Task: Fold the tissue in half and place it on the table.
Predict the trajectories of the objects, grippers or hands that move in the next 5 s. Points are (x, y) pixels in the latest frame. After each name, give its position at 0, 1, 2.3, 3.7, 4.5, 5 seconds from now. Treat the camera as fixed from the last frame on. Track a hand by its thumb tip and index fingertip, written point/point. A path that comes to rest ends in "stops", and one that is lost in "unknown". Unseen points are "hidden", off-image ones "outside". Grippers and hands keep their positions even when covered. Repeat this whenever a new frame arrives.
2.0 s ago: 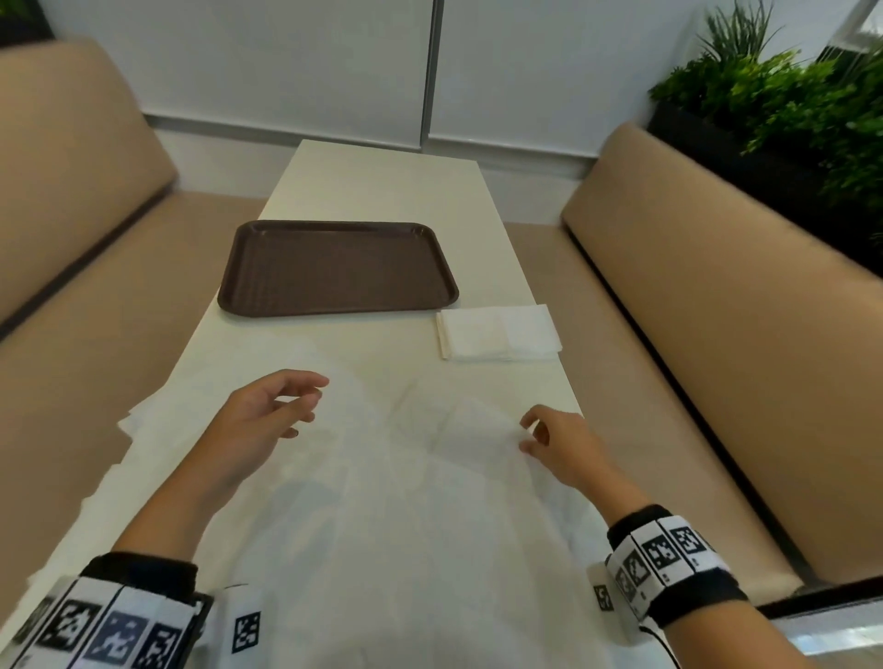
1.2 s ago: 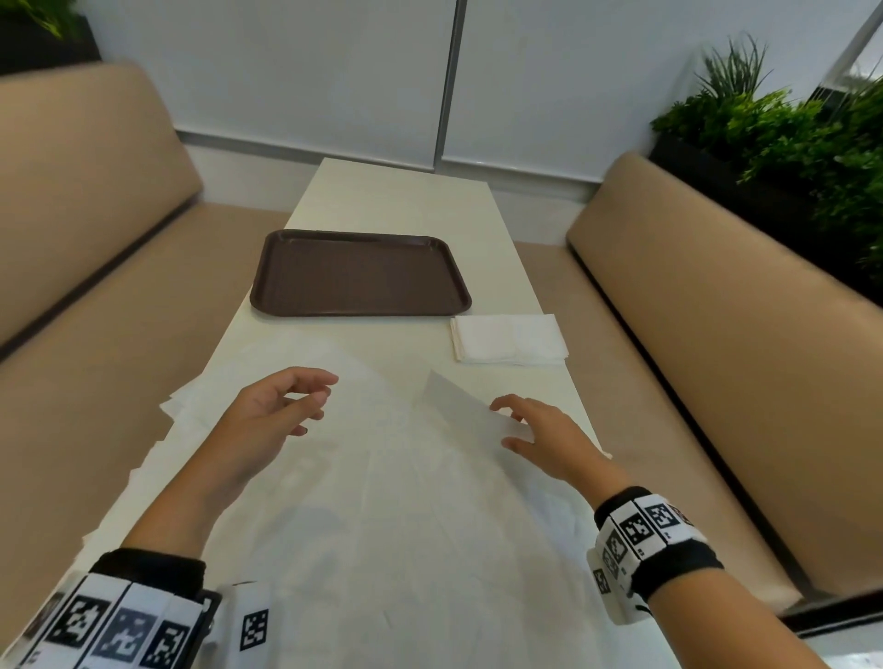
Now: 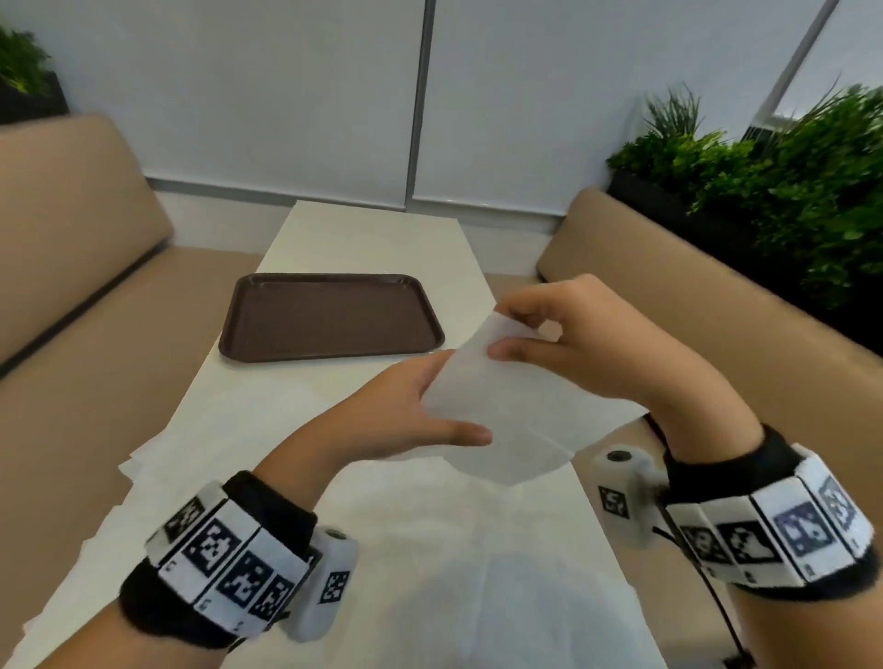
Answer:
white paper tissue: (521, 407) (422, 406) (406, 396) (481, 360) stops
white paper tissue: hidden hidden hidden hidden (496, 376) (477, 380)
left hand: (492, 432)/(494, 377) (361, 376)/(377, 361) (383, 340)/(407, 330) (405, 361)/(411, 351) (446, 380)/(449, 349) (406, 384)/(414, 327)
right hand: (485, 346)/(500, 346) (520, 400)/(512, 395) (483, 421)/(479, 418) (470, 491)/(489, 446) (536, 313)/(538, 236) (564, 363)/(542, 359)

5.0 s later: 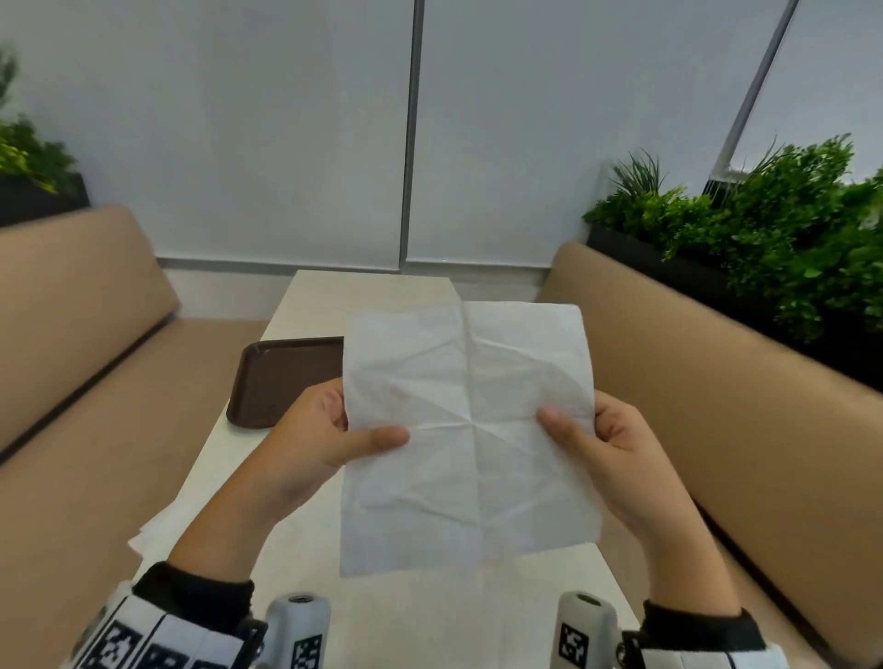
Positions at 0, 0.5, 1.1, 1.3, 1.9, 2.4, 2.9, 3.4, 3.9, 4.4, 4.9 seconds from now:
white paper tissue: (470, 435) (451, 482) (414, 500) (408, 498) (472, 432) (478, 423) stops
white paper tissue: hidden hidden hidden hidden hidden hidden hidden hidden hidden (477, 583) (467, 498)
left hand: (408, 443)/(412, 390) (371, 448)/(382, 443) (388, 450)/(398, 446) (414, 442)/(452, 447) (429, 423)/(444, 403) (443, 432)/(443, 413) (402, 422)/(410, 414) (277, 550)/(297, 537) (273, 560)/(281, 545) (304, 535)/(317, 512) (426, 477)/(437, 486)
right hand: (547, 414)/(529, 411) (543, 440)/(536, 448) (535, 488)/(494, 477) (452, 486)/(422, 489) (528, 422)/(517, 415) (515, 416)/(509, 409) (506, 436)/(503, 422) (456, 632)/(467, 585) (449, 627)/(457, 583) (469, 516)/(466, 523) (543, 449)/(530, 428)

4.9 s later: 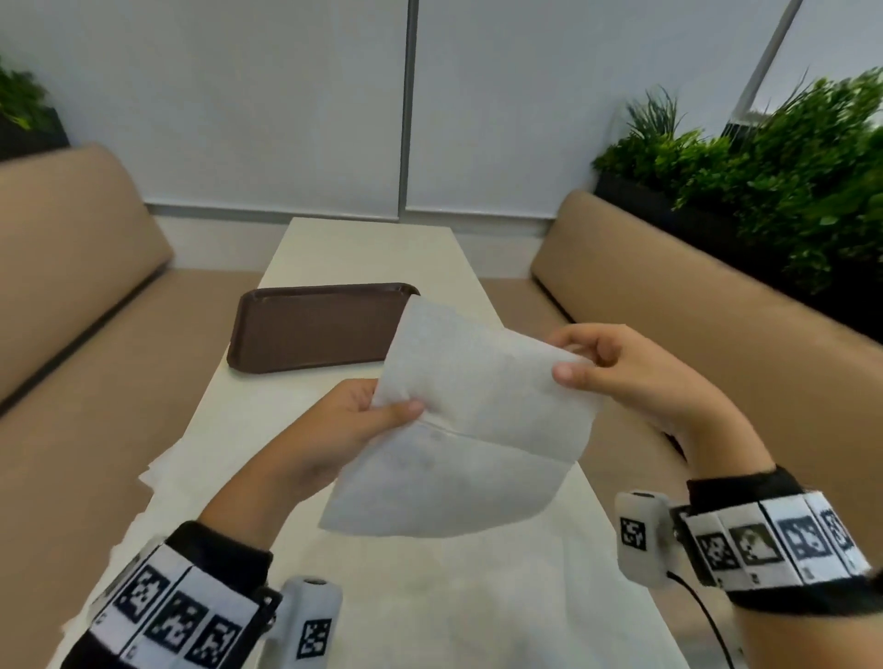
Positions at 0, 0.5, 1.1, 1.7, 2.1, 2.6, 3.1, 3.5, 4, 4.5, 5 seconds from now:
white paper tissue: (466, 430) (452, 413) (422, 457) (409, 432) (473, 353) (481, 365) stops
white paper tissue: hidden hidden hidden hidden hidden hidden hidden hidden hidden (477, 485) (483, 449)
left hand: (426, 409)/(437, 419) (388, 420)/(403, 381) (358, 354)/(353, 381) (377, 364)/(411, 357) (424, 345)/(434, 333) (452, 372)/(445, 354) (438, 357)/(440, 355) (355, 443)/(366, 435) (320, 472)/(337, 460) (374, 442)/(372, 414) (420, 404)/(452, 396)
right hand: (544, 380)/(531, 363) (543, 407)/(525, 381) (553, 469)/(525, 469) (480, 451)/(472, 444) (528, 350)/(522, 337) (531, 359)/(517, 353) (511, 376)/(509, 360) (503, 548)/(507, 505) (471, 582)/(485, 565) (498, 427)/(490, 420) (539, 382)/(535, 364)

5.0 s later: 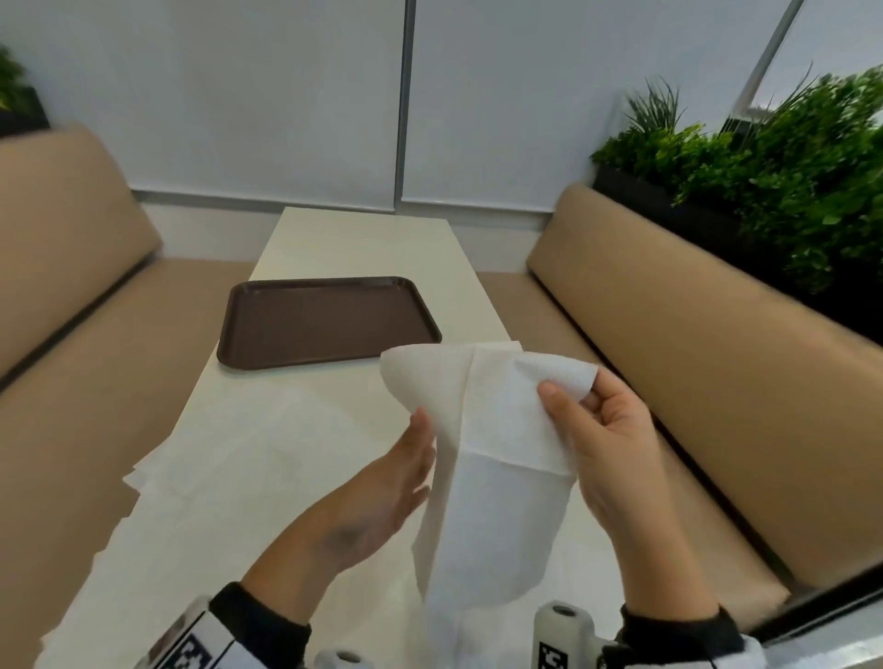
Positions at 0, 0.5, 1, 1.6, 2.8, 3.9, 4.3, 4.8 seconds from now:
white paper tissue: (490, 462) (457, 488) (479, 468) (488, 333) (490, 364) stops
white paper tissue: hidden hidden hidden hidden hidden (518, 573) (548, 546) (453, 474)
left hand: (423, 414)/(453, 400) (455, 469)/(481, 465) (419, 489)/(442, 424) (452, 346)/(448, 332) (358, 454)/(368, 442) (340, 468)/(354, 453) (541, 502)/(538, 471) (435, 405)/(454, 420)
right hand: (546, 388)/(543, 369) (510, 415)/(560, 341) (534, 441)/(542, 406) (529, 341)/(526, 330) (496, 554)/(512, 503) (499, 538)/(495, 519) (529, 451)/(530, 453) (533, 485)/(536, 425)

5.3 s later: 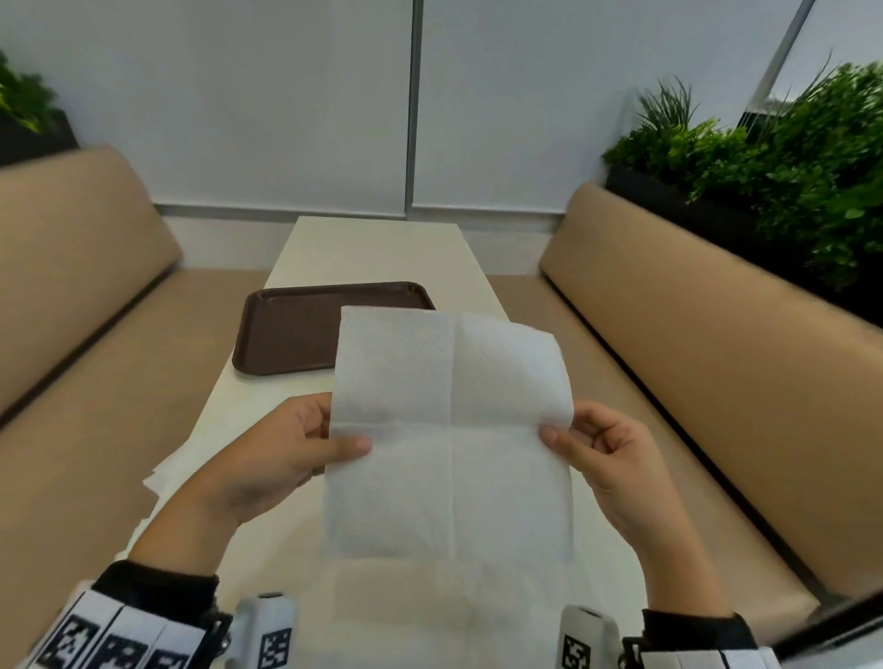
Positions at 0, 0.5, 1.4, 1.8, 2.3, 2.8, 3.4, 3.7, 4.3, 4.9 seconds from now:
white paper tissue: (451, 433) (433, 464) (430, 448) (487, 379) (485, 367) stops
white paper tissue: hidden hidden hidden hidden hidden hidden (512, 550) (514, 508) (480, 435) (468, 483)
left hand: (377, 459)/(393, 412) (354, 394)/(366, 384) (408, 375)/(448, 362) (429, 372)/(448, 358) (455, 371)/(449, 354) (435, 361)/(443, 355) (340, 478)/(355, 470) (415, 475)/(398, 416) (431, 420)/(441, 415) (366, 407)/(389, 424)
right hand: (547, 437)/(538, 420) (556, 447)/(551, 459) (501, 448)/(493, 455) (535, 376)/(528, 364) (523, 364)/(521, 356) (510, 426)/(510, 406) (533, 524)/(536, 520) (542, 447)/(530, 440) (553, 446)/(543, 421) (569, 451)/(562, 463)

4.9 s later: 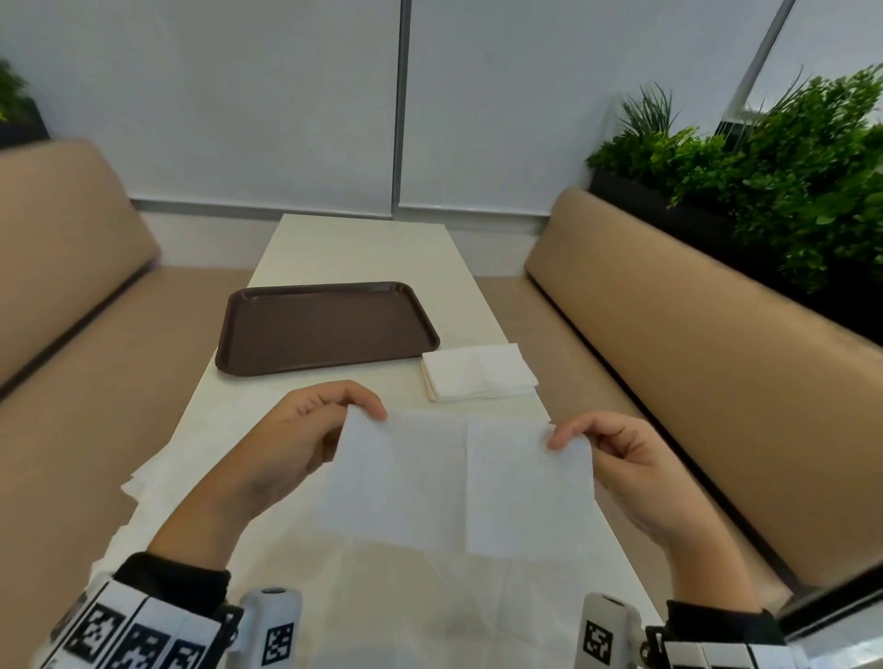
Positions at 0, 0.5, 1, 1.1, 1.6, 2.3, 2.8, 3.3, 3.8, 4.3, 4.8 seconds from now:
white paper tissue: (462, 483) (435, 505) (448, 423) (469, 406) (478, 359) (478, 370) stops
white paper tissue: hidden hidden hidden hidden hidden hidden hidden hidden (530, 555) (492, 443) (469, 413)
left hand: (358, 408)/(383, 425) (442, 441)/(472, 446) (411, 381)/(435, 362) (420, 388)/(438, 362) (444, 366)/(439, 351) (410, 377)/(420, 371) (296, 498)/(309, 488) (307, 496)/(317, 483) (408, 526)/(401, 440) (449, 450)/(451, 438) (384, 413)/(405, 397)
right hand: (561, 450)/(556, 462) (471, 483)/(446, 476) (530, 453)/(531, 443) (537, 418)/(537, 409) (521, 356)/(518, 341) (502, 415)/(495, 394) (476, 570)/(502, 529) (511, 586)/(516, 534) (556, 536)/(539, 496) (595, 471)/(581, 382) (560, 437)/(548, 412)

